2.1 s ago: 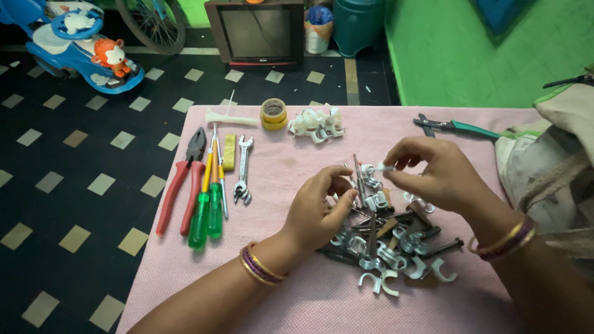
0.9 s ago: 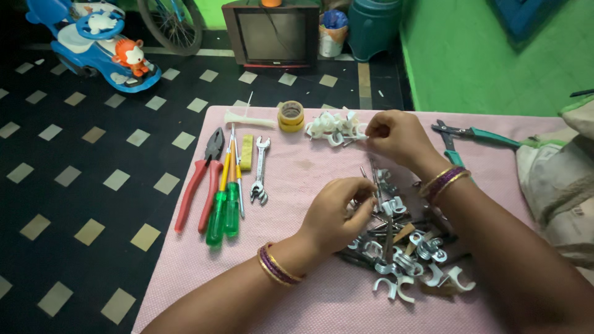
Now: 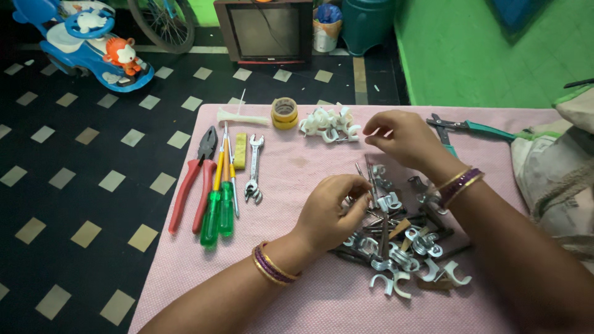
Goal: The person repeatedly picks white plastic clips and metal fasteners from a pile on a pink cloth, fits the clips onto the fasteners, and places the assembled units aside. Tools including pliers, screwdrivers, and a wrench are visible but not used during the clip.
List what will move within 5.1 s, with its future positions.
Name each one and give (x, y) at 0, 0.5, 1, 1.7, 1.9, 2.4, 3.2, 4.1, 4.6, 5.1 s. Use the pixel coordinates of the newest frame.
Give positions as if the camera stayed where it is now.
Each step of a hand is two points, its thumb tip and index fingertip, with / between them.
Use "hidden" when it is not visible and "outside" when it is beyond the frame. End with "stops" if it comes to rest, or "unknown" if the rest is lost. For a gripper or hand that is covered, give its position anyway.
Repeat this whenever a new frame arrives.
white plastic cable clip: (389, 201) (389, 201) (388, 200) (387, 194) (382, 193) (375, 191) (378, 139) (340, 124) hidden hidden
left hand: (366, 201)/(367, 188) (365, 198)/(364, 186) (365, 195)/(364, 185) (375, 202)/(370, 192) (375, 206)/(373, 191) (372, 203)/(373, 188) (369, 201)/(370, 188) (362, 203)/(364, 194) (341, 176)/(339, 159) (360, 194)/(359, 181)
right hand: (368, 140)/(368, 133) (414, 217)/(402, 202) (402, 202)/(384, 188) (394, 201)/(391, 183) (392, 202)/(390, 186) (386, 202)/(384, 185) (382, 149)/(385, 138) (340, 142)/(343, 129) (363, 177)/(362, 162) (381, 213)/(368, 194)

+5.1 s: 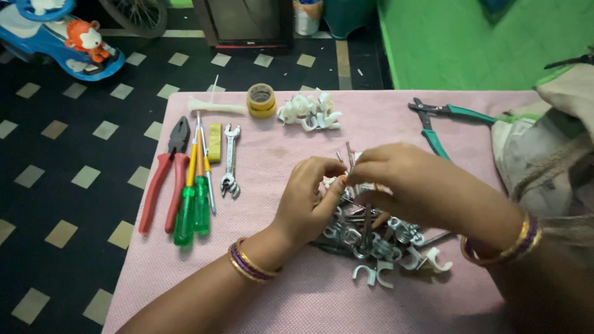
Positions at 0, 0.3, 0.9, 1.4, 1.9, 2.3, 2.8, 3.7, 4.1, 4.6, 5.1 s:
off-white plastic cable clip: (383, 273) (383, 273) (384, 266) (377, 229) (377, 232) (377, 236) (355, 188) (311, 122) stops
left hand: (342, 183)/(341, 171) (353, 193)/(351, 180) (362, 208)/(364, 197) (379, 248)/(376, 212) (380, 250)/(378, 214) (380, 259)/(381, 218) (362, 204)/(358, 174) (319, 140)/(313, 118) (320, 139)/(316, 113) (367, 187)/(357, 166) (389, 248)/(389, 224)
right hand: (364, 203)/(350, 184) (385, 265)/(382, 260) (386, 270)/(385, 255) (389, 232)/(388, 214) (387, 233)/(386, 215) (387, 235)/(384, 216) (383, 233)/(382, 221) (389, 236)/(387, 226) (387, 237)/(385, 229) (410, 209)/(405, 201) (445, 272)/(433, 254)

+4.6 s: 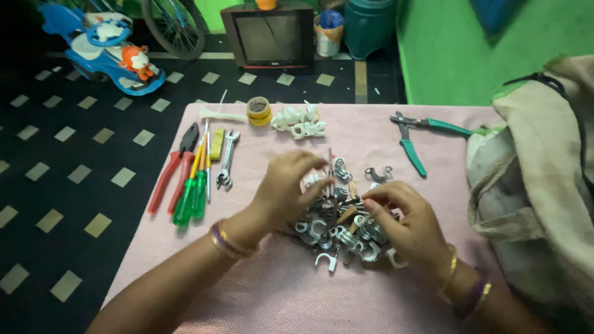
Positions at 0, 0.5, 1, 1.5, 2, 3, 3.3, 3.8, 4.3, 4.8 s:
off-white plastic cable clip: (395, 259) (397, 262) (363, 232) (347, 221) (309, 154) (285, 128) hidden hidden hidden hidden
white cable clip with nail: (327, 261) (327, 261) (327, 261) (327, 261) (327, 261) (327, 261) (327, 261) (327, 261) (332, 266) (344, 241)
left hand: (333, 184)/(326, 167) (345, 238)/(346, 217) (343, 244)/(347, 225) (335, 230)/(333, 218) (302, 164)/(300, 161) (298, 132)/(284, 123) (330, 186)/(327, 173) (328, 212)/(326, 206) (325, 211)/(326, 204) (336, 243)/(337, 219)
right hand: (367, 205)/(365, 199) (402, 267)/(393, 250) (368, 242)/(359, 227) (363, 232)/(360, 219) (349, 237)/(348, 227) (352, 235)/(351, 225) (357, 230)/(359, 217) (331, 281)/(329, 255) (330, 281)/(328, 252) (346, 257)/(352, 231)

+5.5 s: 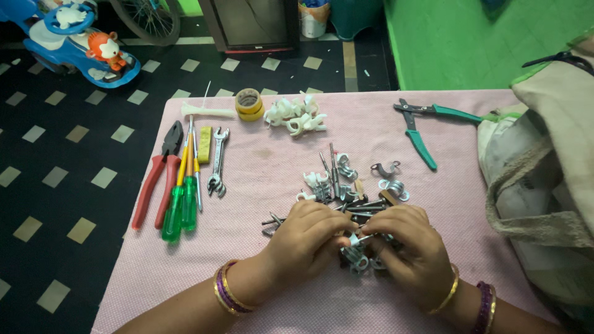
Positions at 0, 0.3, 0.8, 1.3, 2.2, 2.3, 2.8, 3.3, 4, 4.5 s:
left hand: (350, 244)/(349, 226) (347, 240)/(351, 226) (350, 246)/(352, 222) (350, 241)/(351, 221) (350, 243)/(353, 223) (349, 242)/(352, 225) (352, 242)/(353, 235) (352, 246)/(356, 242) (353, 258)/(352, 230) (355, 265)/(354, 231)
right hand: (369, 242)/(367, 230) (363, 249)/(365, 234) (363, 247)/(364, 234) (367, 242)/(368, 229) (369, 248)/(372, 236) (369, 249)/(372, 237) (366, 249)/(370, 240) (365, 255)/(368, 240) (366, 249)/(370, 236) (367, 249)/(373, 237)

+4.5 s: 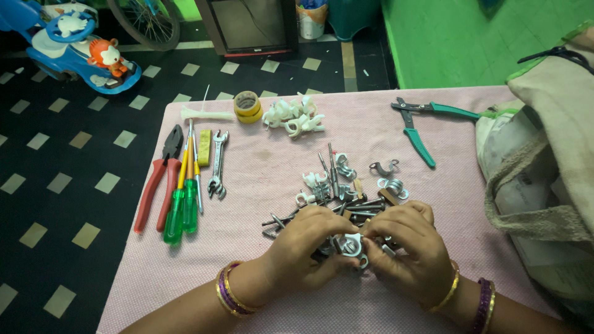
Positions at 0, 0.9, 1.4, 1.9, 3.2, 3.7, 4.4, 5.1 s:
white cable clip with nail: (350, 245) (357, 239) (317, 178) (281, 111) hidden hidden hidden hidden
left hand: (353, 264)/(351, 231) (344, 246)/(355, 238) (325, 190)/(316, 166) (300, 117)/(288, 101) unknown
right hand: (365, 248)/(370, 236) (366, 248)/(369, 234) (364, 240)/(369, 215) (366, 240)/(370, 223) (379, 215)/(382, 206) (332, 294)/(323, 259) (397, 249)/(392, 240) (402, 275)/(390, 269)

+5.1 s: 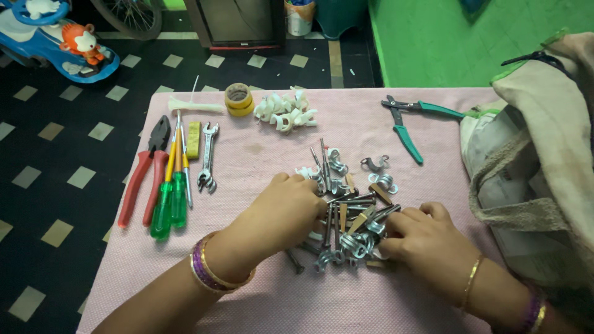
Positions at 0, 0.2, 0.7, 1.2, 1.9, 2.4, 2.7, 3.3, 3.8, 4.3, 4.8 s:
white plastic cable clip: (379, 250) (376, 252) (370, 211) (369, 209) (362, 206) (368, 213) (371, 217) (326, 128) (288, 90) hidden hidden
white plastic cable clip: hidden hidden (354, 220) (361, 222) (358, 218) (357, 221) (360, 223) (309, 224) (309, 224) (306, 222) (314, 204)
left hand: (319, 225)/(315, 219) (316, 219)/(317, 219) (351, 211)/(356, 199) (358, 210)/(361, 202) (353, 206)/(357, 201) (356, 211)/(363, 203) (357, 209)/(354, 187) (301, 133)/(300, 128) (280, 134)/(277, 128) (285, 140)/(284, 136) (288, 142)/(286, 137)
right hand: (393, 261)/(382, 255) (379, 267)/(386, 255) (382, 230)/(378, 214) (378, 228)/(374, 212) (377, 227)/(372, 213) (379, 226)/(372, 195) (378, 231)/(363, 199) (318, 142)/(314, 123) (293, 95)/(278, 76) (309, 227)/(297, 216) (310, 198)/(306, 195)

